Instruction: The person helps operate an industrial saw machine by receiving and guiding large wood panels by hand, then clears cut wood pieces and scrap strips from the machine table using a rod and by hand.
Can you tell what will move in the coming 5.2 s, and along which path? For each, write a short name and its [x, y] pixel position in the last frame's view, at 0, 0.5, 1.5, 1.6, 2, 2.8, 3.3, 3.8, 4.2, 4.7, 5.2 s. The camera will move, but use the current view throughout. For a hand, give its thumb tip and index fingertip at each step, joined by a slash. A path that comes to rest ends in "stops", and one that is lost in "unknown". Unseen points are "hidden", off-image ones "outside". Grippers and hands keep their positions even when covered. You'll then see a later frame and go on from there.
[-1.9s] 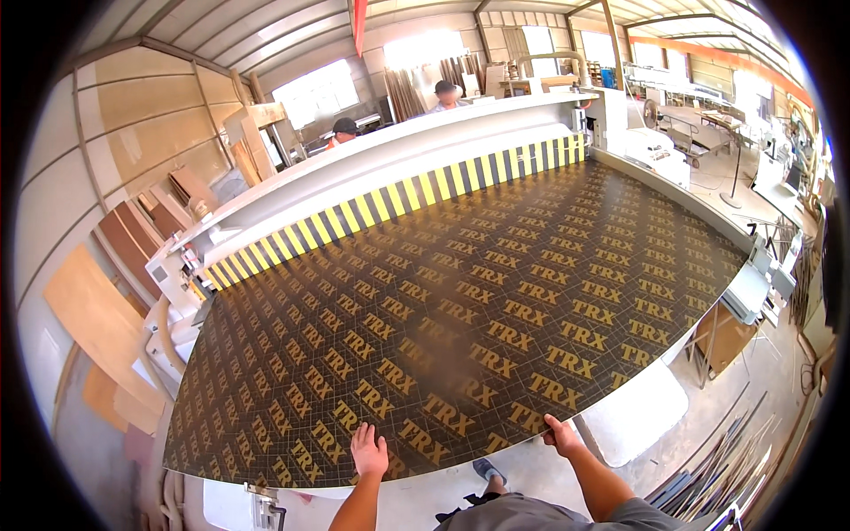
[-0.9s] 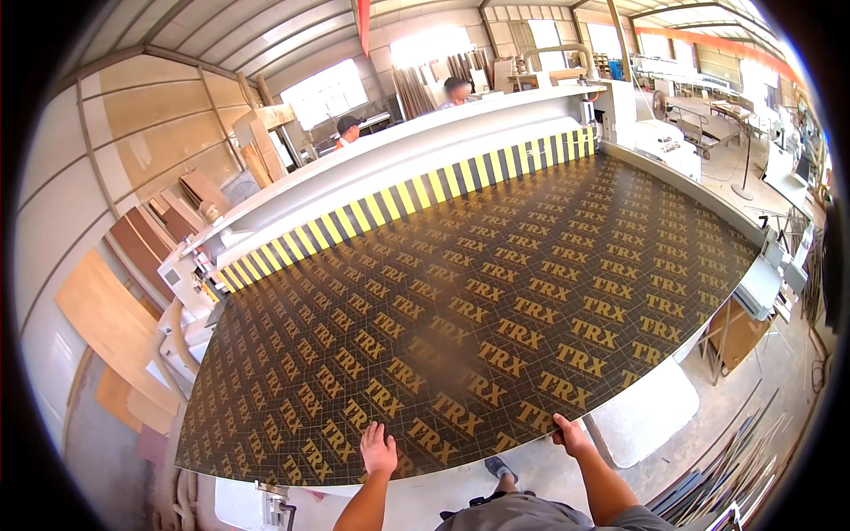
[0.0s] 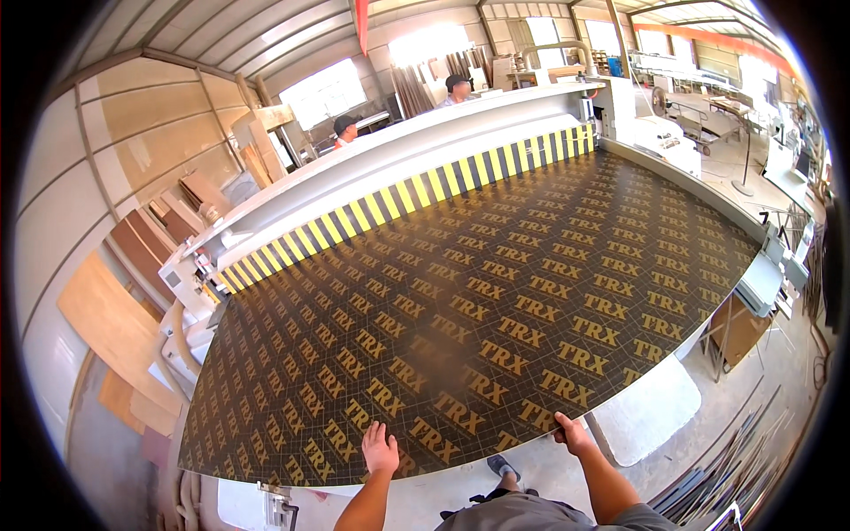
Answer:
large dark TRX-printed wood panel: [454, 300] [487, 286] [479, 289] [476, 287] [462, 288] [451, 294] [453, 293] [463, 290] stops

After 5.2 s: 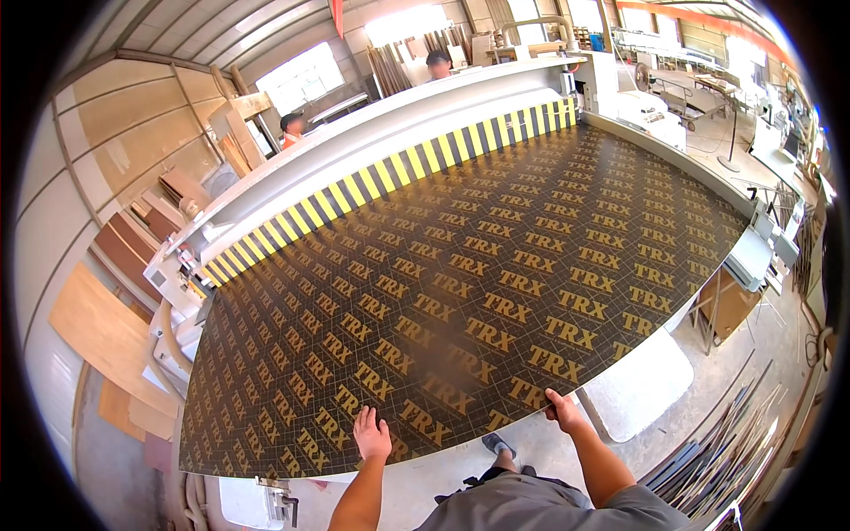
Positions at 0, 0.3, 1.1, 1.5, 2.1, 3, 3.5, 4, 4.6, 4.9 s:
large dark TRX-printed wood panel: [445, 269] [445, 269] [445, 268] [453, 263] [473, 257] [441, 232] [439, 232] [444, 228] [464, 258] [470, 262]
left hand: [383, 420]/[373, 409] [383, 420]/[373, 409] [383, 420]/[373, 409] [382, 421]/[373, 410] [384, 423]/[374, 412] [390, 429]/[380, 418] [394, 430]/[381, 419] [396, 426]/[392, 415] [421, 455]/[413, 422] [447, 447]/[438, 415]
right hand: [548, 391]/[545, 399] [548, 391]/[544, 400] [548, 390]/[544, 399] [547, 390]/[544, 403] [547, 393]/[545, 409] [575, 378]/[574, 380] [576, 377]/[573, 380] [573, 374]/[571, 377] [570, 367]/[569, 371] [571, 364]/[572, 372]

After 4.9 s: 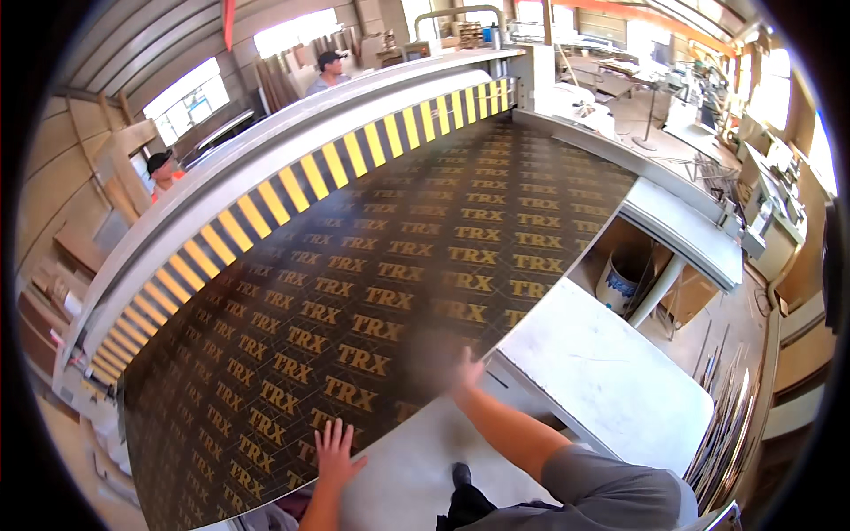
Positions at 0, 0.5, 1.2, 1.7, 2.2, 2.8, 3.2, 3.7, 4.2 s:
large dark TRX-printed wood panel: [325, 259] [371, 274] hidden hidden hidden hidden [395, 152] stops
left hand: [368, 456]/[348, 426] [338, 414]/[319, 390] [550, 372]/[554, 350] [555, 369]/[552, 352] [547, 364]/[539, 349] [541, 356]/[527, 344] [595, 331]/[578, 329] [509, 248]/[493, 243] [432, 193]/[416, 188]
right hand: [472, 346]/[476, 353] [580, 529]/[575, 525] outside outside [704, 526]/[698, 530] [724, 383]/[721, 390] [653, 251]/[649, 253] [574, 193]/[568, 192] [532, 160]/[533, 151]

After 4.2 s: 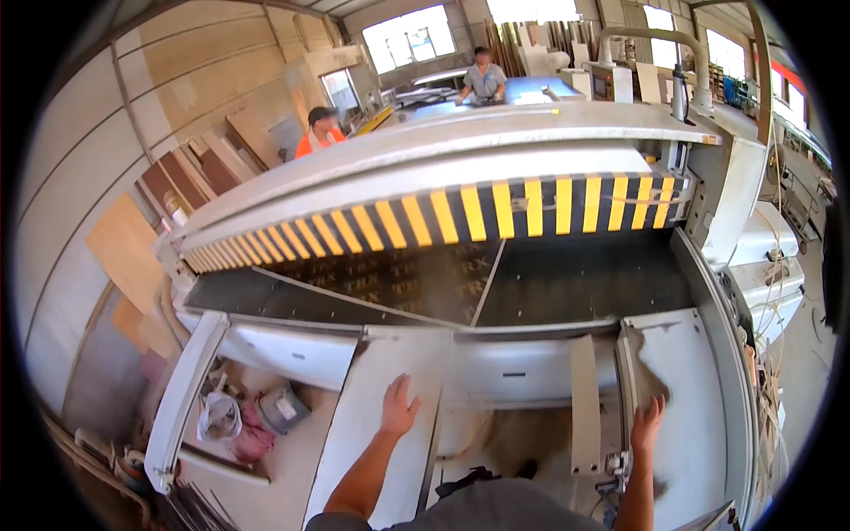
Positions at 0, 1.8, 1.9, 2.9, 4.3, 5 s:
large dark TRX-printed wood panel: [398, 275] [589, 231] [588, 231] [573, 244] [501, 91] [501, 91]
left hand: [419, 396]/[407, 375] [559, 242]/[558, 229] [559, 242]/[558, 229] [564, 243]/[556, 233] [381, 353]/[368, 348] [387, 348]/[371, 346]
right hand: [639, 412]/[655, 397] [647, 388]/[673, 380] [647, 388]/[673, 380] [650, 388]/[676, 381] [656, 386]/[680, 377] [661, 384]/[681, 380]

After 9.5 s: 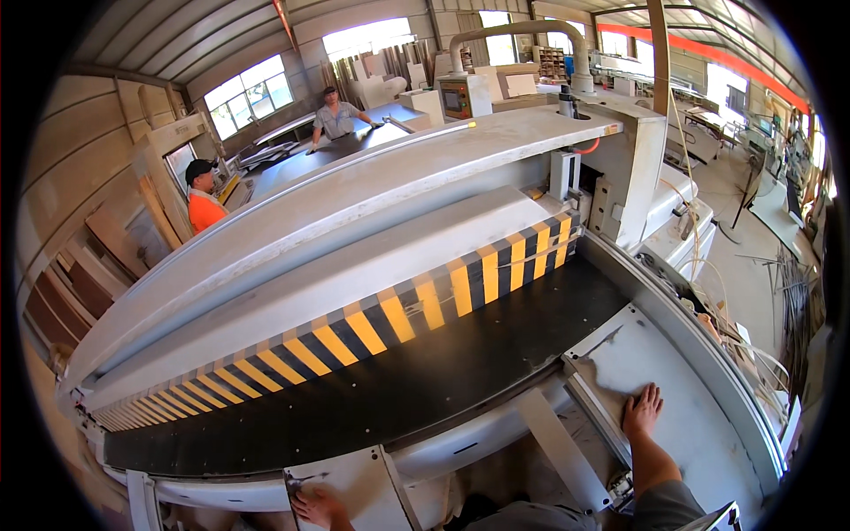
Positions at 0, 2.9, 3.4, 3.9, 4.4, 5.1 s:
left hand: [315, 487]/[296, 490] [311, 486]/[294, 490] [310, 487]/[293, 490] [314, 491]/[294, 492] [390, 416]/[381, 403] [424, 365]/[407, 349]

